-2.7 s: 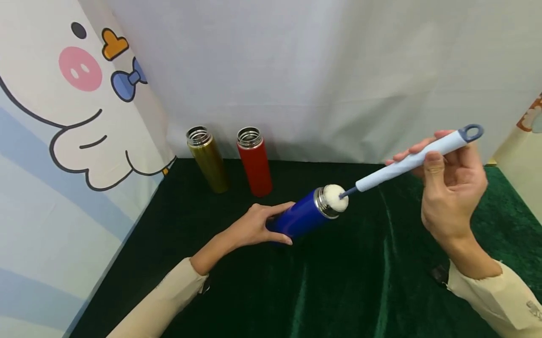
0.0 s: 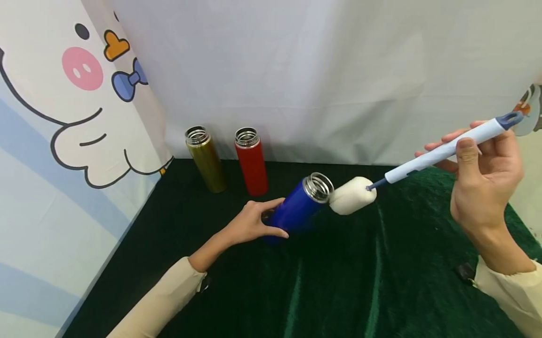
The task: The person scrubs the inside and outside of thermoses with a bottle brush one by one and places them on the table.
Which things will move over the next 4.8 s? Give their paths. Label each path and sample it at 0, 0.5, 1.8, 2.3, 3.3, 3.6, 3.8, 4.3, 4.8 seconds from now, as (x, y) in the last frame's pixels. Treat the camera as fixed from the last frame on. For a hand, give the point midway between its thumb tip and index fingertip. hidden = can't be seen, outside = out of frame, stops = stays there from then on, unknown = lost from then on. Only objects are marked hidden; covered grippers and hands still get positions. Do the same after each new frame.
blue thermos: (296, 207) (293, 211) (300, 207) (304, 216) (305, 224) (301, 212) (295, 206) (303, 217) (310, 223)
sponge bottle brush with light blue handle: (403, 171) (377, 158) (357, 197) (364, 174) (360, 180) (354, 203) (354, 213) (355, 196) (357, 185)
left hand: (284, 214) (286, 214) (293, 209) (296, 216) (297, 219) (292, 210) (291, 205) (295, 211) (299, 218)
right hand: (449, 130) (423, 146) (387, 178) (391, 176) (385, 180) (377, 187) (375, 189) (380, 183) (386, 177)

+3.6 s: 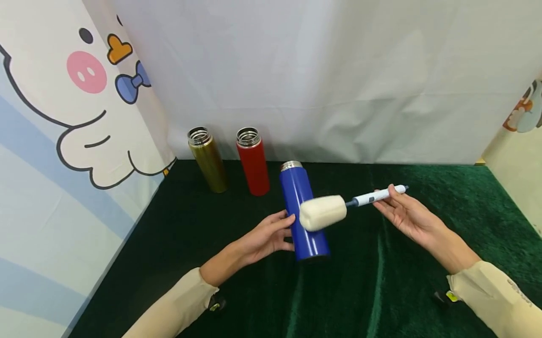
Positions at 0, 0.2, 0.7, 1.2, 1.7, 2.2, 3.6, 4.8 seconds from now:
blue thermos: (302, 210) (297, 205) (305, 216) (311, 222) (301, 211) (308, 225) (309, 218) (308, 220)
sponge bottle brush with light blue handle: (356, 201) (355, 212) (356, 194) (359, 183) (366, 221) (361, 182) (358, 194) (359, 192)
right hand: (379, 186) (376, 187) (381, 182) (387, 175) (378, 186) (384, 179) (381, 182) (382, 186)

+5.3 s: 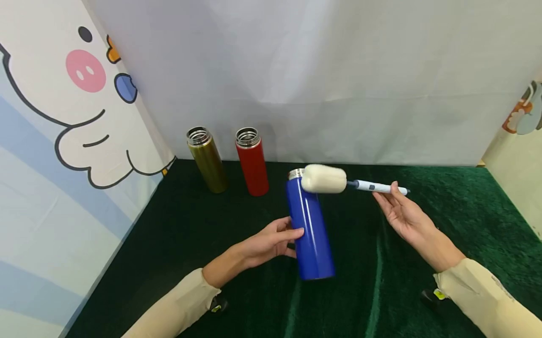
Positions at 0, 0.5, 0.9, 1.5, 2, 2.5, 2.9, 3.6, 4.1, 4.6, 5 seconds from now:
blue thermos: (309, 225) (303, 212) (311, 230) (306, 214) (306, 218) (311, 216) (312, 220) (310, 220) (299, 204) (311, 228) (312, 220)
sponge bottle brush with light blue handle: (358, 185) (360, 217) (366, 179) (363, 214) (358, 205) (358, 218) (367, 185) (358, 187) (357, 218) (364, 177) (363, 185)
left hand: (301, 219) (295, 207) (302, 218) (297, 208) (298, 212) (301, 211) (302, 213) (303, 213) (293, 198) (303, 217) (302, 208)
right hand: (381, 183) (378, 192) (389, 181) (383, 188) (381, 189) (377, 189) (389, 183) (383, 180) (373, 192) (387, 177) (388, 188)

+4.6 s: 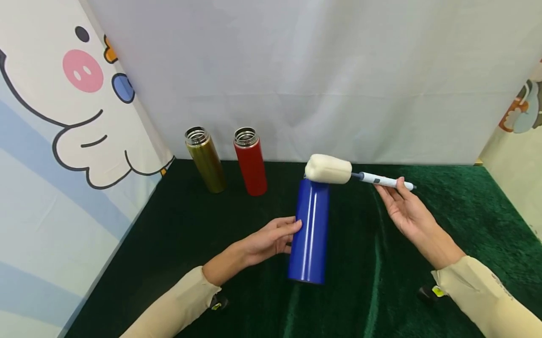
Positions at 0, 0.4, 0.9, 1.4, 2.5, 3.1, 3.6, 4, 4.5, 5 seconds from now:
blue thermos: (310, 228) (311, 220) (311, 213) (307, 213) (303, 206) (308, 212) (318, 231) (305, 210) (310, 223) (302, 210)
sponge bottle brush with light blue handle: (362, 177) (362, 185) (358, 203) (358, 212) (361, 215) (357, 208) (367, 180) (360, 220) (361, 180) (367, 230)
left hand: (302, 217) (301, 207) (300, 208) (301, 208) (299, 204) (301, 209) (308, 219) (298, 204) (300, 211) (292, 201)
right hand: (386, 176) (387, 187) (380, 186) (378, 191) (373, 188) (375, 190) (388, 181) (375, 195) (383, 182) (377, 197)

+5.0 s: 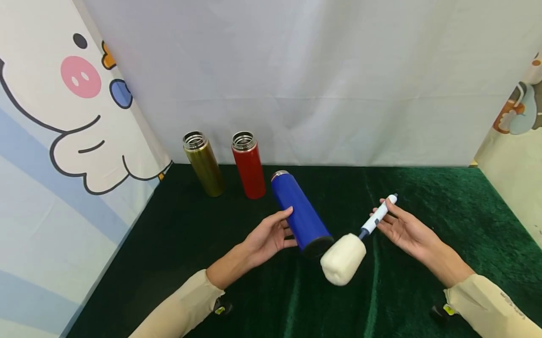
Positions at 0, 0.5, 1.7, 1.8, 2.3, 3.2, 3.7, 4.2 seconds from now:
blue thermos: (301, 213) (296, 215) (292, 220) (291, 221) (292, 210) (292, 174) (293, 169) hidden
sponge bottle brush with light blue handle: (365, 232) (363, 230) (372, 222) (372, 225) (360, 229) (392, 215) (392, 209) hidden
left hand: (290, 204) (284, 204) (282, 208) (281, 209) (283, 202) (286, 174) (288, 170) unknown
right hand: (374, 199) (385, 195) (393, 193) (391, 195) (379, 202) (392, 180) (382, 173) unknown

